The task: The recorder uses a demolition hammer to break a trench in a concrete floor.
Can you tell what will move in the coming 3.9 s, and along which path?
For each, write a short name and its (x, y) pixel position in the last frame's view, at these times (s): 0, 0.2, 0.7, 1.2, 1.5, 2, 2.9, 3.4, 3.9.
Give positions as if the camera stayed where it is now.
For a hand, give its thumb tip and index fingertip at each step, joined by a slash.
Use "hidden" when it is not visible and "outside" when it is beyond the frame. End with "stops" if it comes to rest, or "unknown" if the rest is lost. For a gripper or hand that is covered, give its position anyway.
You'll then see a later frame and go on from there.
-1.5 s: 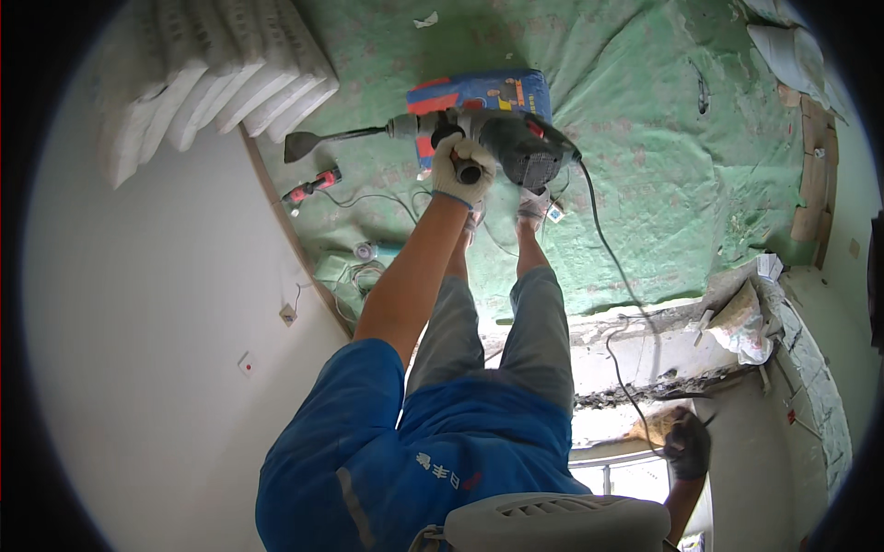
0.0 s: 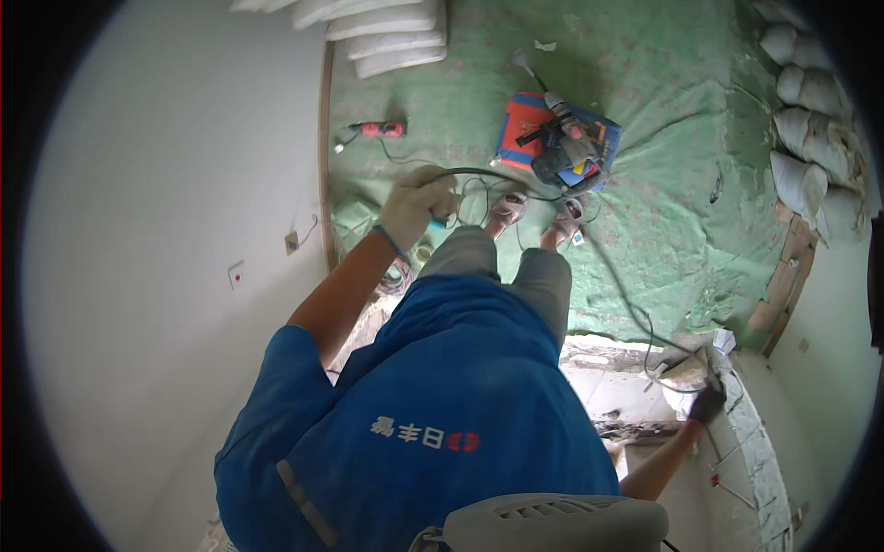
black power cord of the demolition hammer: (608, 262) (697, 178) (416, 297) (415, 187) (432, 178) (430, 165) hidden hidden hidden
left hand: (445, 184)/(456, 181) (480, 216)/(486, 220) (400, 159)/(428, 133) (402, 196)/(404, 191) (391, 184)/(391, 179) (408, 191)/(399, 175) (499, 269)/(499, 267) (571, 312)/(565, 306) (658, 343)/(654, 336)
right hand: (712, 381)/(706, 382) (767, 398)/(748, 417) (485, 201)/(450, 237) (632, 388)/(630, 398) (550, 433)/(554, 428) (561, 426)/(563, 421) (469, 419)/(468, 417) (462, 403)/(462, 397) (526, 447)/(523, 439)

